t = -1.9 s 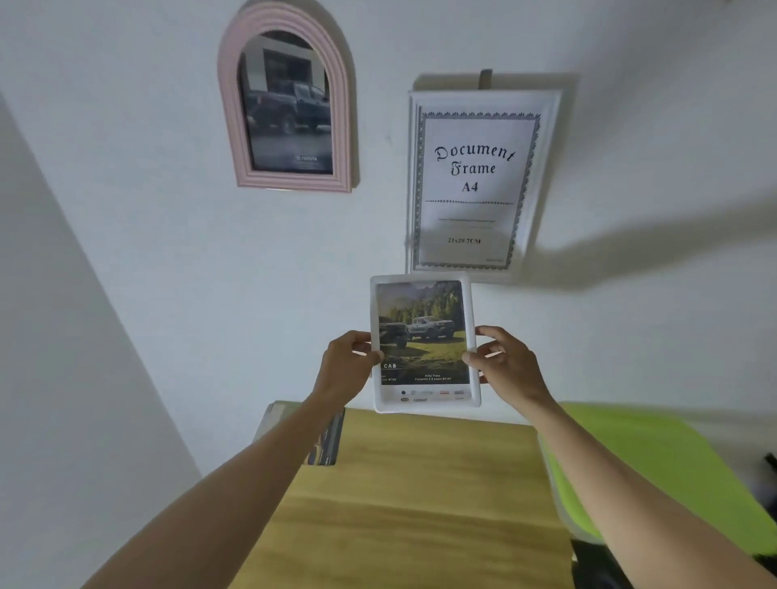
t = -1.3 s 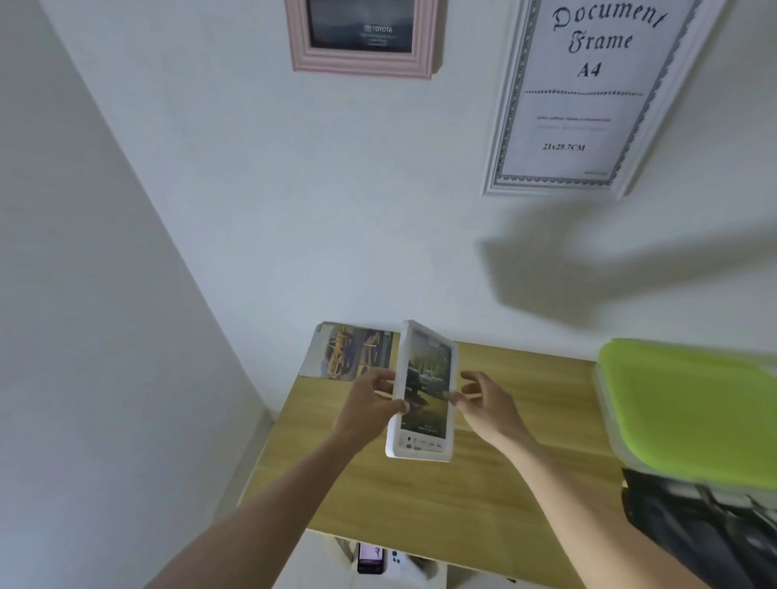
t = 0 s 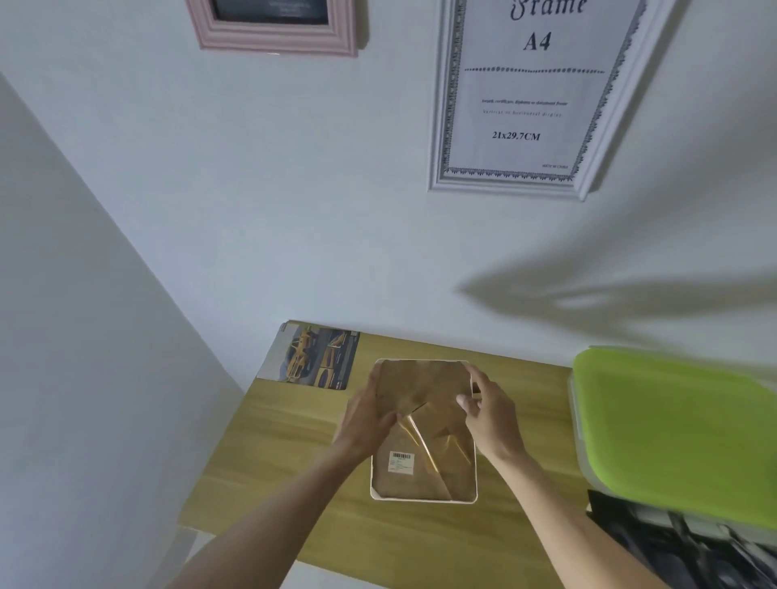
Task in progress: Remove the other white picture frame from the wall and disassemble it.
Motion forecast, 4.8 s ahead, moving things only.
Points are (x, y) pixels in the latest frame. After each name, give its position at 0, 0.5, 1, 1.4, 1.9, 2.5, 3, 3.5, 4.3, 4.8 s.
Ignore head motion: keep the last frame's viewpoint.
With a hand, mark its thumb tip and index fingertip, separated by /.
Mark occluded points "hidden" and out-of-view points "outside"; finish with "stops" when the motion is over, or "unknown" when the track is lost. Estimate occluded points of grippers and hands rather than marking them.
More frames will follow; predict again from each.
white picture frame: (424, 430) (422, 460) (396, 454) stops
brown backing board: (424, 430) (423, 460) (418, 450) (406, 456) (400, 451) (433, 436) (506, 457) (510, 452) stops
left hand: (402, 412)/(384, 356) (386, 436)/(383, 398) (384, 434)/(384, 424) (376, 443)/(374, 426) (366, 428)/(367, 415) (406, 441)/(404, 393) (476, 470)/(479, 430) (472, 475)/(474, 453) (368, 461)/(358, 446) (362, 465)/(354, 446)
right hand: (464, 397)/(461, 363) (458, 425)/(464, 401) (456, 434)/(457, 420) (445, 440)/(446, 441) (441, 434)/(443, 434) (463, 442)/(479, 418) (520, 489)/(557, 453) (532, 485)/(545, 459) (431, 473)/(434, 464) (421, 467)/(430, 461)

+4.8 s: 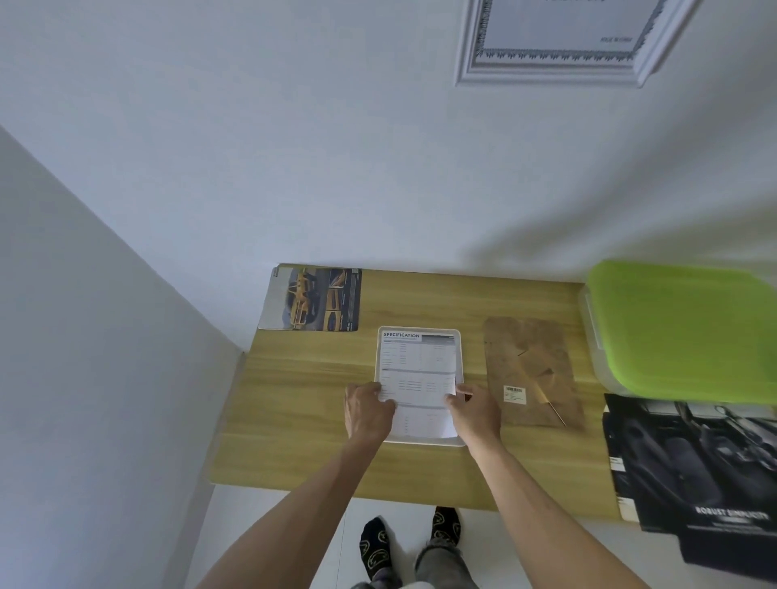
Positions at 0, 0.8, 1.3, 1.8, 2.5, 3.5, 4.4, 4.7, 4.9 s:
truck photo with specification sheet on its back: (419, 385) (430, 377) (489, 402) (613, 457) (634, 454) (638, 427) stops
left hand: (391, 402)/(378, 384) (387, 385)/(389, 381) (449, 415)/(453, 393) (589, 476)/(589, 453) (642, 485)/(625, 457) (531, 407)/(500, 378) (304, 330)/(289, 312) (294, 326)/(281, 296) (296, 332)/(286, 309)
right hand: (451, 396)/(457, 389) (466, 396)/(467, 380) (529, 432)/(530, 402) (684, 495)/(672, 464) (700, 475)/(699, 440) (579, 409)/(576, 375) (339, 337)/(344, 313) (325, 324)/(326, 298) (328, 329)/(327, 305)

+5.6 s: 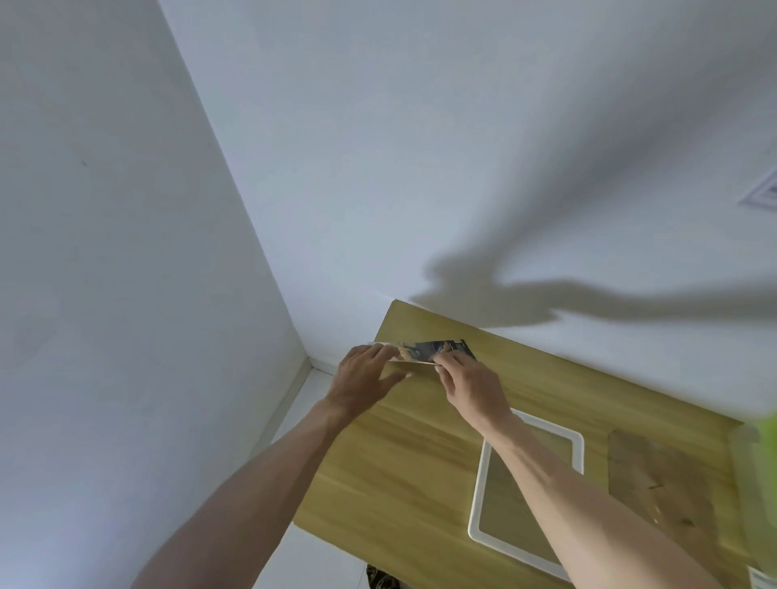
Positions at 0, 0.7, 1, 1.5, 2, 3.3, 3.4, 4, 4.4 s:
brown backing board: (662, 498) (662, 498) (662, 498) (662, 498) (662, 498) (662, 498) (662, 513) (650, 491) (558, 466)
yellow truck photo: (421, 352) (548, 385) (559, 438) (534, 492) (532, 491) (530, 485) stops
left hand: (408, 372)/(397, 358) (499, 396)/(498, 377) (517, 441)/(519, 424) (493, 483)/(499, 458) (493, 487)/(495, 474) (638, 510)/(615, 471) (648, 529)/(620, 487) (624, 492)/(616, 466) (531, 485)/(524, 450)
right hand: (444, 372)/(436, 365) (596, 403)/(612, 378) (607, 463)/(621, 440) (584, 518)/(586, 490) (578, 516)/(586, 478) (706, 532)/(733, 517) (706, 543)/(733, 527) (688, 531)/(703, 513) (608, 528)/(618, 484)

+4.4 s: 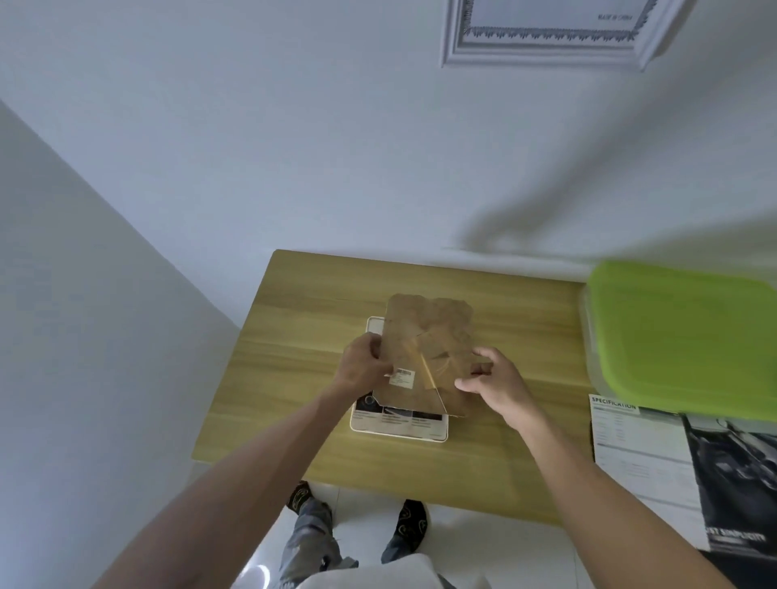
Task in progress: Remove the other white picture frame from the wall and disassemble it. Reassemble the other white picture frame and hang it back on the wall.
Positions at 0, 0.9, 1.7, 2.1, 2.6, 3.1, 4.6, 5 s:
white picture frame: (401, 383) (401, 383) (401, 383) (401, 383) (401, 383) (410, 379) (725, 41) outside
brown backing board: (425, 355) (400, 378) (400, 378) (401, 375) (401, 376) (409, 380) hidden hidden
yellow truck photo: (395, 413) hidden hidden hidden hidden hidden (758, 28) outside
left hand: (390, 371)/(385, 346) (365, 404)/(361, 385) (365, 401)/(360, 369) (365, 405)/(381, 323) (367, 404)/(379, 324) (384, 370)/(370, 338) outside unknown
right hand: (455, 389)/(468, 354) (439, 409)/(450, 376) (433, 409)/(446, 369) (432, 412)/(427, 328) (431, 410)/(428, 333) (445, 391)/(439, 384) outside unknown

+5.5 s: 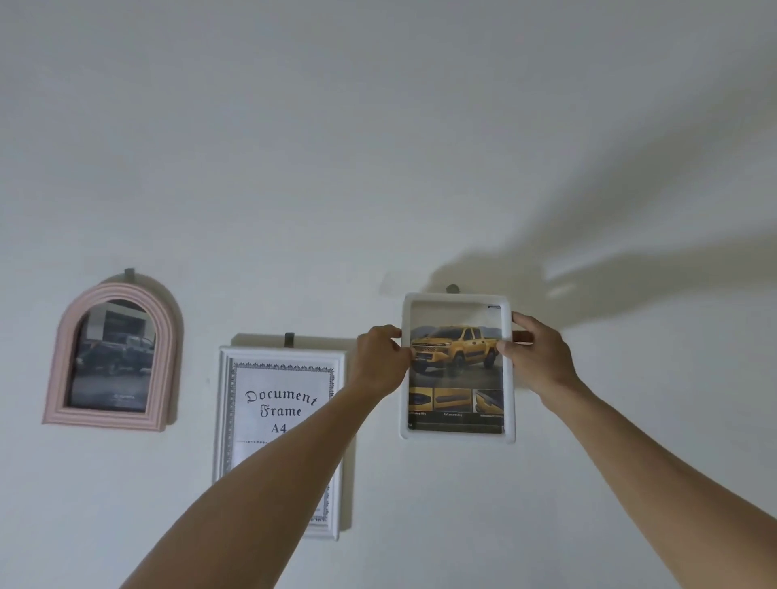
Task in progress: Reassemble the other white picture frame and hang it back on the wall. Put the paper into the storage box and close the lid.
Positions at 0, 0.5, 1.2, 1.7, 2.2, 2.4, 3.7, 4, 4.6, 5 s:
left hand: (411, 348)/(403, 333) (408, 345)/(401, 328) (408, 350)/(400, 337) (414, 350)/(397, 336) (433, 439)/(414, 429) (445, 543)/(427, 531) outside outside outside outside
right hand: (500, 342)/(503, 315) (492, 345)/(493, 323) (492, 345)/(495, 327) (500, 346)/(512, 327) (515, 456)/(525, 440) (514, 562)/(529, 539) outside outside outside outside

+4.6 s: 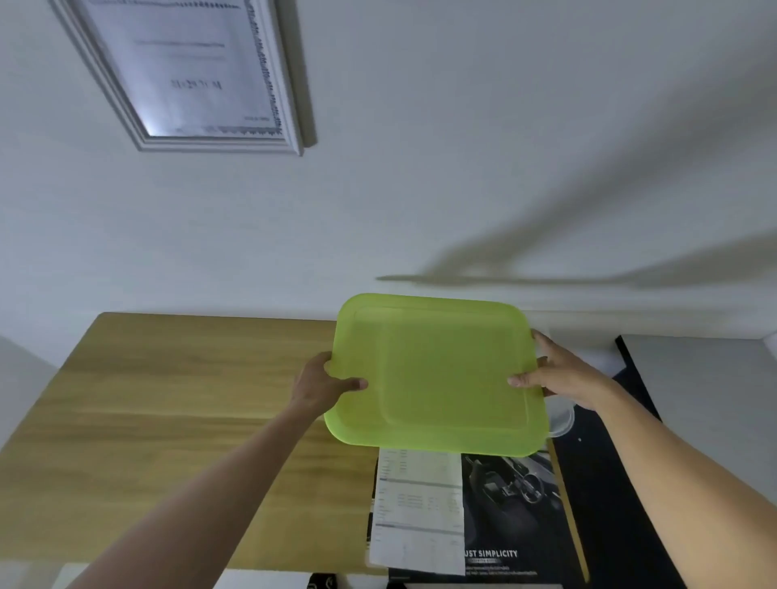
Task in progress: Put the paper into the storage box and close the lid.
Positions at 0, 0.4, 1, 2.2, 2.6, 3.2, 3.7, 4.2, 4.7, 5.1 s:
truck photo with specification sheet on its back: (418, 509) (418, 509) (418, 509) (418, 509) (418, 509) (440, 512) (436, 518) (400, 556) (375, 534) (414, 443)
green storage box lid: (435, 374) (313, 373) (265, 378) (277, 381) stops
black car brochure: (498, 512) (498, 512) (498, 512) (498, 512) (498, 512) (496, 518) (495, 524) (462, 564) (443, 547) (477, 454)
left hand: (372, 385)/(337, 357) (249, 393)/(217, 364) (203, 398)/(178, 371) (333, 429)/(314, 420) (416, 501)/(371, 481) (405, 514)/(382, 503) (395, 523)/(401, 506) (360, 564)/(357, 534) (331, 535)/(328, 506) (374, 442)/(367, 421)
right hand: (509, 388)/(513, 343) (386, 394)/(402, 353) (335, 398)/(365, 366) (418, 418)/(406, 410) (534, 490)/(555, 474) (531, 512)/(561, 483) (538, 522)/(557, 488) (531, 559)/(532, 514) (525, 545)/(529, 499) (558, 461)/(564, 419)

